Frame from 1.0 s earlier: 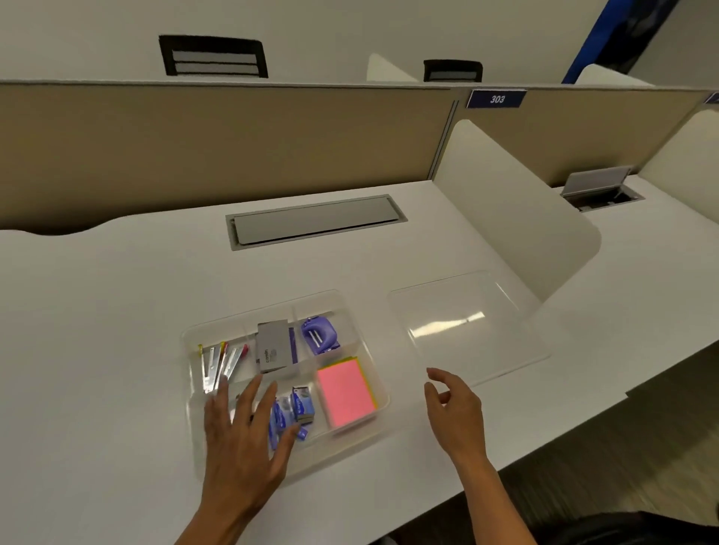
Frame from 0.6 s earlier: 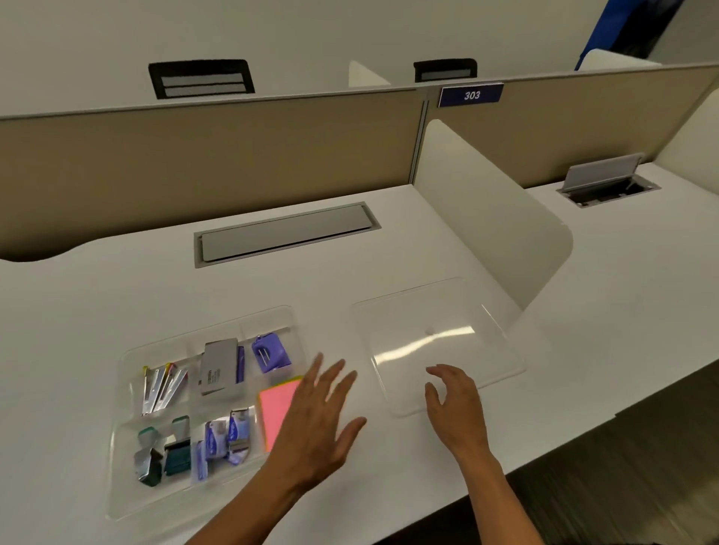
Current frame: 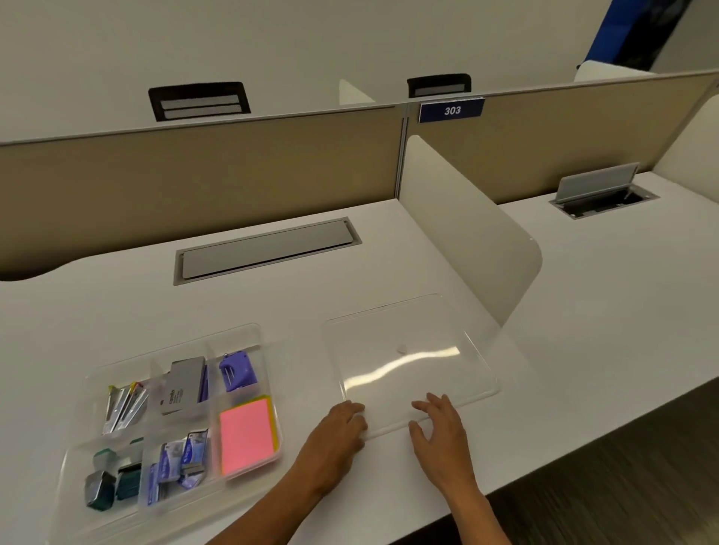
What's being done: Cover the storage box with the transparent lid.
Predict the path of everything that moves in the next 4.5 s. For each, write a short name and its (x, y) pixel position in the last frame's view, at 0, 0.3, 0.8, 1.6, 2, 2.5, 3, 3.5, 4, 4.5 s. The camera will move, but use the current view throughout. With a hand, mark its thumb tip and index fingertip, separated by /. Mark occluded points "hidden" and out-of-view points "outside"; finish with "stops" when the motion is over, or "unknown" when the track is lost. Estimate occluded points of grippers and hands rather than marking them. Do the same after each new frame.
transparent plastic lid: (406, 356) (408, 359) (429, 334) (317, 376) (231, 360) (187, 404) (189, 412) stops
left hand: (359, 448)/(364, 434) (353, 434)/(359, 432) (339, 348)/(352, 348) (137, 299)/(147, 285) (80, 394)/(84, 366) (60, 437)/(53, 418) (74, 440)/(73, 425) (83, 441)/(75, 452) (77, 448)/(75, 467) (70, 447)/(81, 472)
right hand: (412, 421)/(412, 402) (419, 418)/(418, 398) (513, 356)/(548, 345) (406, 322)/(395, 328) (324, 337)/(323, 299) (267, 400)/(278, 365) (264, 404)/(267, 376) (253, 389)/(276, 381) (253, 390)/(274, 386) (262, 385)/(285, 391)

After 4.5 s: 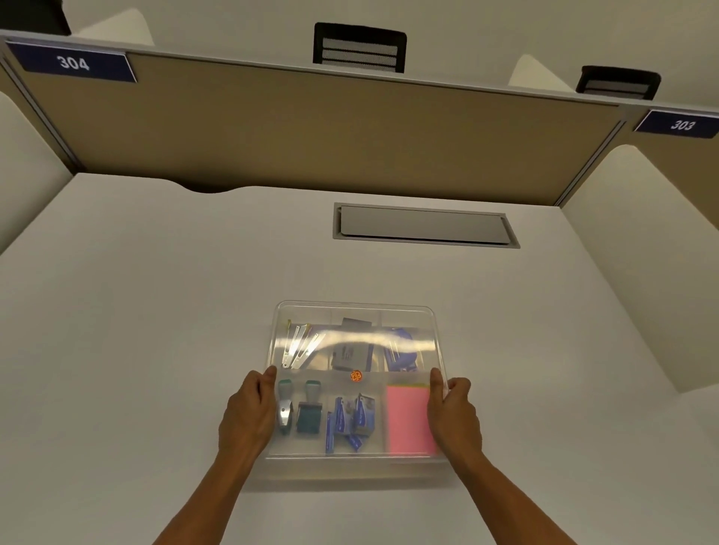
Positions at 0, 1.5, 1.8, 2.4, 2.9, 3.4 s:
left hand: (270, 374)/(268, 396) (334, 353)/(298, 309) (332, 350)/(298, 307) (329, 347)/(304, 311) (329, 345)/(308, 310) (329, 351)/(305, 309)
right hand: (434, 374)/(445, 385) (385, 346)/(418, 314) (384, 346)/(418, 314) (386, 346)/(417, 316) stops

